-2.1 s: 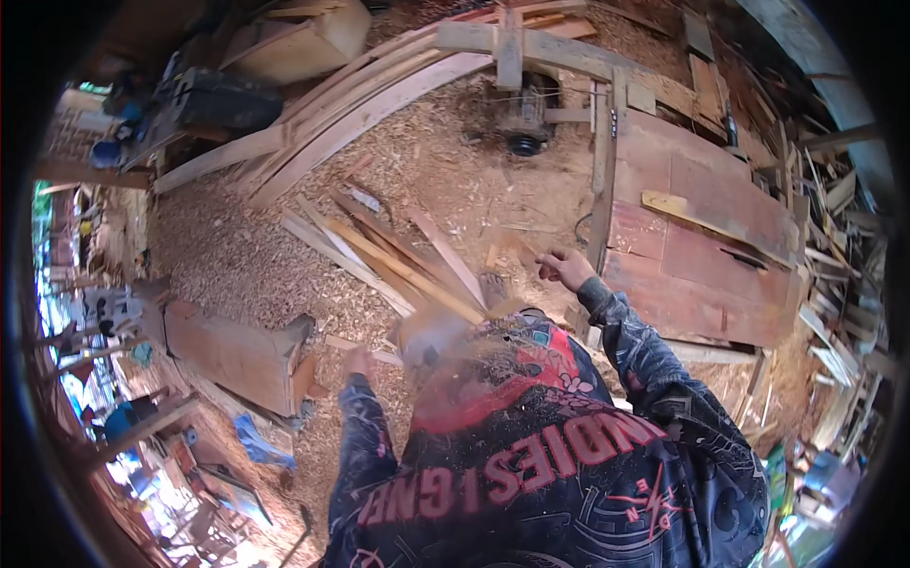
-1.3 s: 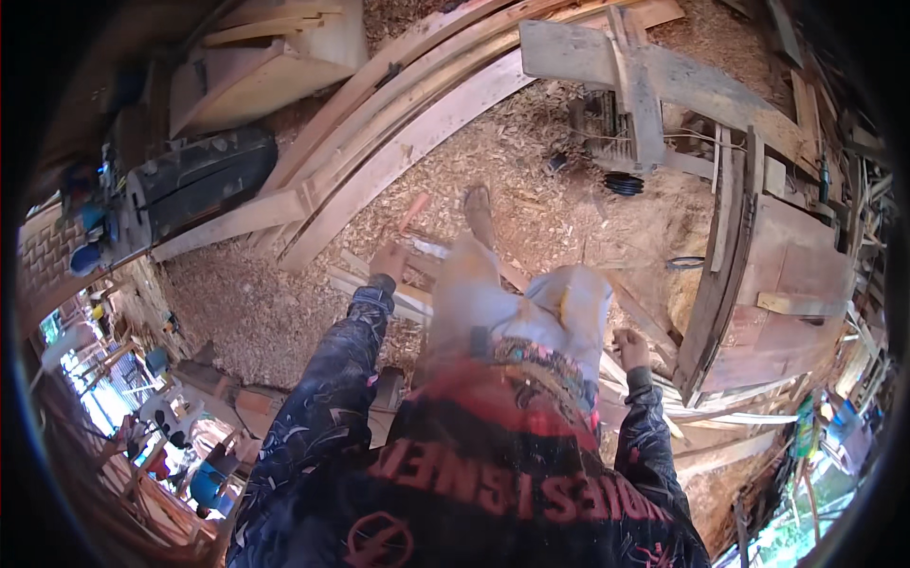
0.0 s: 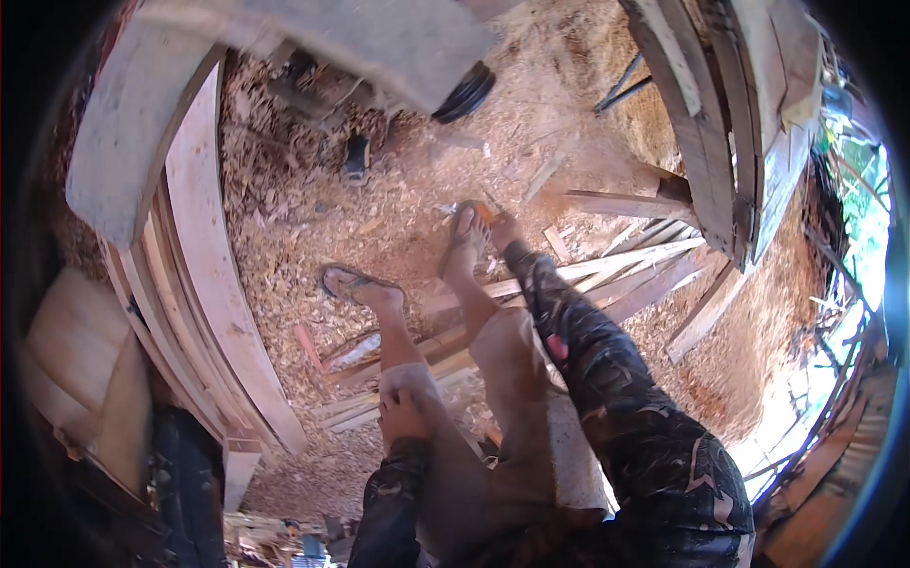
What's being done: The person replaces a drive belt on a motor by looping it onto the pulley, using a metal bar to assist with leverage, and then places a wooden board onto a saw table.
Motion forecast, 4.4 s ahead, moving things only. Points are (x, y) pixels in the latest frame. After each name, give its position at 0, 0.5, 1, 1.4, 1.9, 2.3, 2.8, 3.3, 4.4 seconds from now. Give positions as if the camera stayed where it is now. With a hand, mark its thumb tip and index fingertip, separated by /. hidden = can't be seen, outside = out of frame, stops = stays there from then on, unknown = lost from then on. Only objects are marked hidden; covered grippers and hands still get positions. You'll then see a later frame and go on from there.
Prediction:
short orange wooden stick: (485, 213) (513, 69) (501, 72) stops
right hand: (488, 215)/(490, 220) (520, 71)/(526, 80) (512, 89)/(507, 80) (503, 79)/(509, 84) (504, 74)/(518, 86) (502, 70)/(514, 88) (493, 65)/(514, 87) stops

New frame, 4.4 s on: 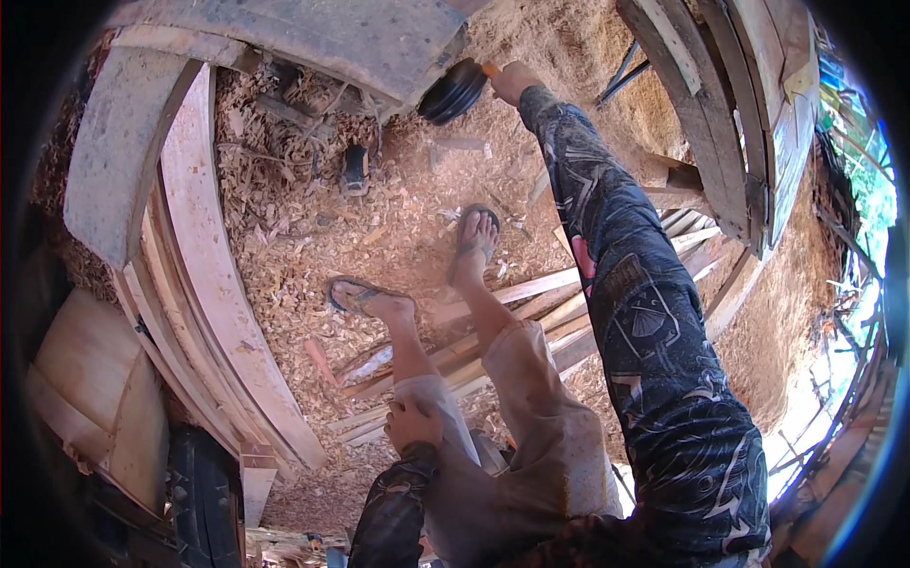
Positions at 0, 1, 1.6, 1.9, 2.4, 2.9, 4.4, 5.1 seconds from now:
right hand: (482, 65)/(505, 80) (489, 73)/(504, 83) (490, 81)/(503, 77) (490, 82)/(501, 81) (494, 81)/(500, 84) (490, 81)/(499, 83) (553, 121)/(542, 126) (549, 128)/(554, 127)

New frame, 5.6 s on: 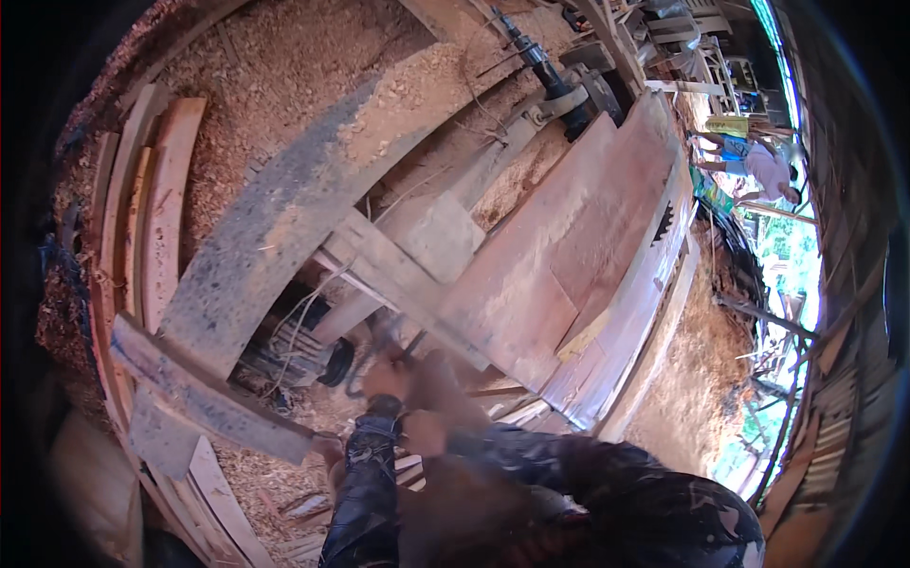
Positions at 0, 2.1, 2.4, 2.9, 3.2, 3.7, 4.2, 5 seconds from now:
black rubber drive belt: (408, 348) (526, 180) (529, 182) (542, 173) (565, 194) (551, 185) (544, 195) (417, 364)
left hand: (413, 361)/(397, 356) (422, 351)/(415, 347) (402, 368)/(397, 365) (411, 361)/(408, 360) (417, 362)/(414, 361) (406, 373)/(403, 370) (404, 375)/(397, 370) (376, 446)/(364, 435)
right hand: (404, 432)/(402, 421) (580, 131)/(579, 126) (562, 143)/(567, 138) (617, 107)/(617, 105) (627, 102)/(629, 106) (617, 109)/(619, 109) (619, 120)/(621, 119) (623, 105)/(625, 96)

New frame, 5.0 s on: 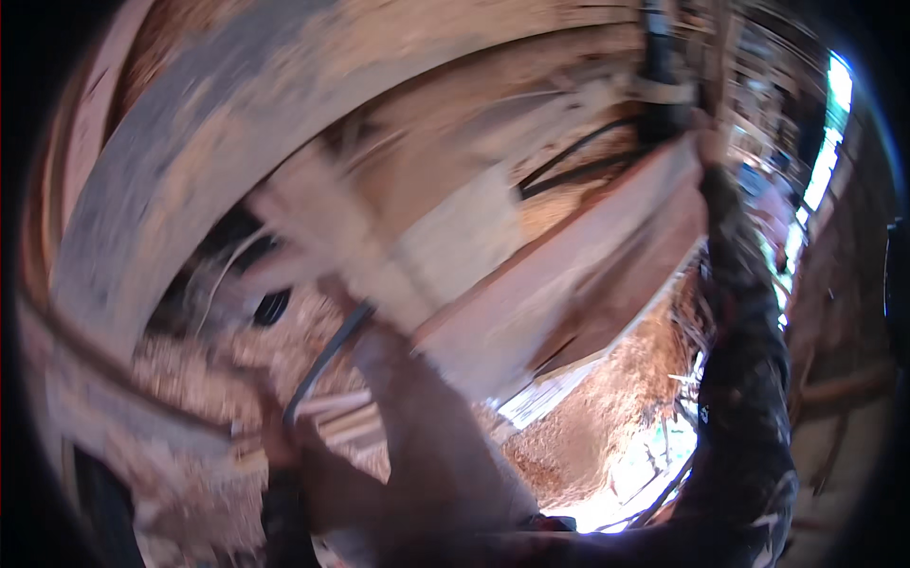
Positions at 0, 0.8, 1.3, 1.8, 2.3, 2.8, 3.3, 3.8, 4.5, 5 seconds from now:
black rubber drive belt: (348, 327) (304, 315) (345, 273) (339, 293) (345, 276) (370, 268) (363, 274) (352, 285) (323, 293) (324, 302)
left hand: (292, 424)/(279, 408) (266, 336)/(262, 333) (255, 331)/(252, 329) (262, 335)/(268, 328) (251, 318)/(255, 312) (252, 312)/(255, 304) (237, 319)/(241, 317) (236, 320)/(244, 311) (244, 318)/(245, 311) (248, 316)/(254, 307)
right hand: (691, 118)/(695, 109) (306, 314)/(319, 298) (292, 311)/(307, 298) (277, 322)/(292, 307) (289, 316)/(315, 296) (288, 318)/(321, 300) (279, 327)/(303, 309) (284, 324)/(310, 309) (317, 297)/(357, 279) (309, 310)/(348, 295)

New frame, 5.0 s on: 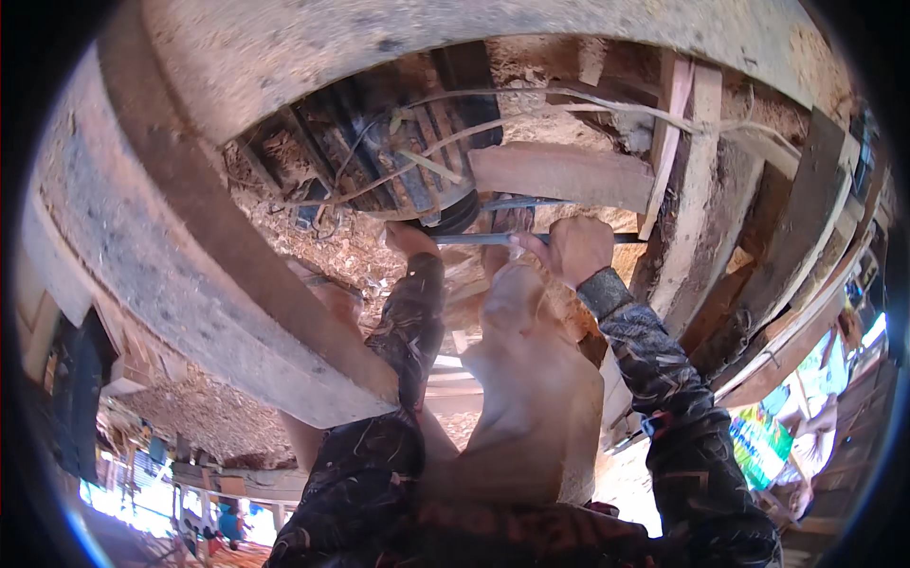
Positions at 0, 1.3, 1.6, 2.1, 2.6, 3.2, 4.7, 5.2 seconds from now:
black rubber drive belt: (526, 239) (563, 225) (575, 227) (521, 236) (512, 241) (556, 241) hidden hidden
left hand: (389, 216)/(396, 210) (374, 195)/(382, 189) (353, 227)/(373, 222) (388, 261)/(386, 255) (377, 299)/(377, 294) (382, 415)/(381, 394) (456, 446)/(401, 385) (492, 374)/(432, 314)
right hand: (518, 239)/(565, 244) (448, 242)/(489, 236) (462, 249)/(498, 237) (538, 227)/(573, 232) (529, 235)/(555, 212) (496, 303)/(505, 279) (666, 437)/(654, 416) (647, 430)/(626, 422)

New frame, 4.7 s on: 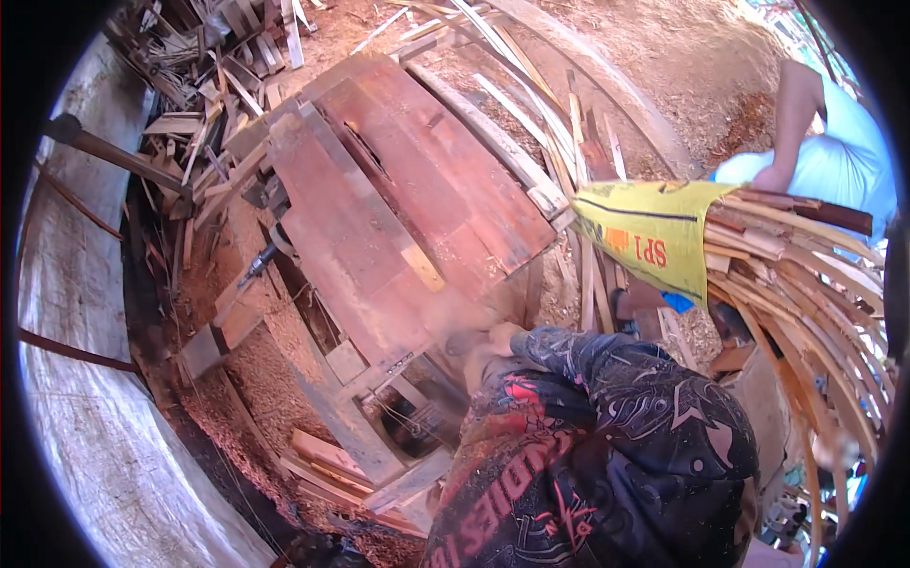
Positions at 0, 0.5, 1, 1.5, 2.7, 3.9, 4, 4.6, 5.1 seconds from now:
left hand: (437, 478)/(439, 477) (434, 464)/(436, 463) (422, 461)/(421, 459) (459, 420)/(457, 420) (573, 202)/(565, 211) outside outside outside outside
right hand: (483, 350)/(486, 343) (501, 337)/(515, 332) (572, 340)/(574, 334) (635, 367)/(634, 370) (693, 236)/(691, 241) outside outside outside (335, 22)/(336, 22)

